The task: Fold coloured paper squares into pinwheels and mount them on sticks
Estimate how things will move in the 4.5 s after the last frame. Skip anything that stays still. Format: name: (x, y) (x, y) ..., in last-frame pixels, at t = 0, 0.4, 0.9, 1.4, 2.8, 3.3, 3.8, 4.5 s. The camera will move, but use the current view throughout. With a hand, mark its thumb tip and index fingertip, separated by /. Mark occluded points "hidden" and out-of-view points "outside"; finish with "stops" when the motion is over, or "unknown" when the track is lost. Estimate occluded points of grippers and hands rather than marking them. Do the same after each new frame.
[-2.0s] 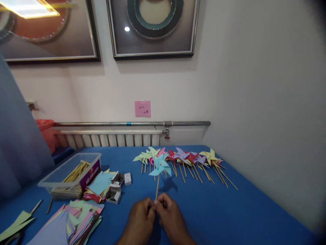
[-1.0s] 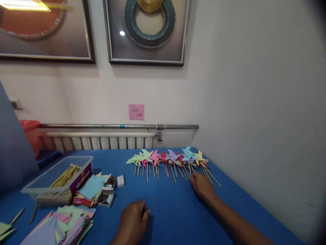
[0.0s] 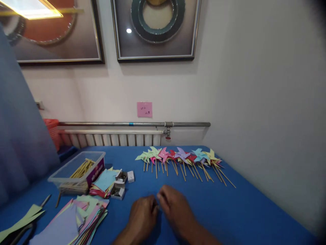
light blue slit paper square: (106, 179) (106, 179) (106, 179) (109, 175) (151, 188) (158, 195) stops
left hand: (154, 206)/(157, 211) (123, 181)/(123, 184) (101, 191)/(103, 190) (101, 180)/(104, 185) (145, 182)/(141, 189) (156, 199)/(153, 203) (147, 188)/(142, 191) (153, 191)/(146, 197)
right hand: (161, 194)/(161, 200) (144, 218)/(146, 229) (145, 208)/(152, 220) (144, 210)/(151, 221) (161, 188)/(151, 193) (158, 188)/(156, 194) (158, 187)/(153, 189) (159, 187)/(155, 189)

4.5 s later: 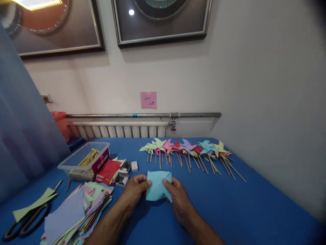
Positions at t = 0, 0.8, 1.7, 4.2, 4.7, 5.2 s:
light blue slit paper square: (159, 186) (154, 192) (156, 190) (162, 191) stops
left hand: (156, 181)/(149, 186) (152, 178)/(149, 180) (153, 178)/(148, 182) (152, 185)/(157, 189) stops
right hand: (162, 177)/(159, 179) (157, 183)/(149, 181) (157, 181)/(153, 182) unknown

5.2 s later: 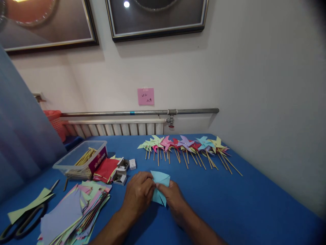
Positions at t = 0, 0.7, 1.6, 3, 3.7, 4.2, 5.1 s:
left hand: (152, 181)/(154, 187) (150, 178)/(149, 183) (152, 179)/(148, 187) (155, 178)/(148, 185) (154, 176)/(149, 184) (153, 180)/(148, 185) (155, 187)/(153, 191)
right hand: (154, 182)/(153, 182) (155, 181)/(154, 183) (153, 182)/(152, 185) (153, 181)/(152, 182) (152, 181)/(151, 183) (154, 180)/(153, 182) (154, 192)/(153, 182)

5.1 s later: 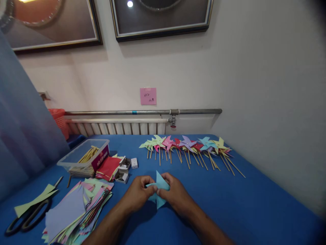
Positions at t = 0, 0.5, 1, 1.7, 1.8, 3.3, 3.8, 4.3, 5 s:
left hand: (157, 186)/(155, 190) (156, 177)/(154, 176) (160, 180)/(156, 180) (158, 189)/(156, 189) (158, 189)/(155, 189) (160, 182)/(155, 185) (154, 178)/(150, 173) (156, 181)/(154, 180) (159, 180)/(156, 181)
right hand: (156, 191)/(155, 181) (159, 179)/(161, 174) (156, 180)/(159, 178) (157, 189)/(153, 180) (156, 189)/(154, 180) (160, 187)/(155, 175) (159, 184)/(159, 179) (157, 189)/(154, 173) (162, 177)/(158, 179)

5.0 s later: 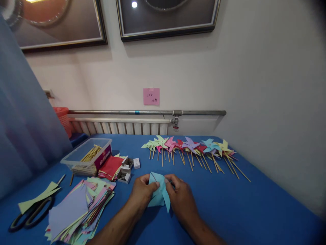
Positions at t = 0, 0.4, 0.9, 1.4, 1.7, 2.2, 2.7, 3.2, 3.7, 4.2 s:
left hand: (162, 182)/(159, 182) (161, 180)/(159, 181) (159, 179)/(157, 179) (161, 180)/(158, 180) (162, 182)/(158, 184) (161, 182)/(157, 183) (161, 181)/(157, 182) (155, 176)/(153, 171) (154, 181)/(157, 184) (153, 183)/(157, 187)
right hand: (165, 179)/(161, 180) (164, 177)/(165, 183) (160, 184)/(160, 183) (162, 182)/(161, 183) (162, 180)/(163, 180) (162, 184)/(159, 181) (162, 187)/(158, 180) (163, 182)/(163, 178) (160, 184)/(161, 180) (160, 184)/(162, 178)

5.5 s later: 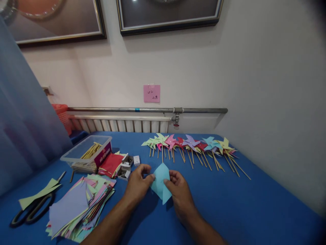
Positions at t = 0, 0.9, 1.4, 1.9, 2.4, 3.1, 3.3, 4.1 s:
light blue slit paper square: (161, 182) (161, 185) (161, 186) (160, 191) (161, 193) stops
left hand: (154, 176)/(153, 171) (161, 180)/(157, 175) (164, 182)/(158, 177) (155, 177)/(157, 175) (151, 179)/(156, 179) (152, 182)/(160, 185) stops
right hand: (162, 178)/(165, 173) (161, 176)/(164, 172) (159, 181)/(159, 180) (159, 186)/(158, 184) (159, 187)/(160, 187) (158, 185)/(158, 186) stops

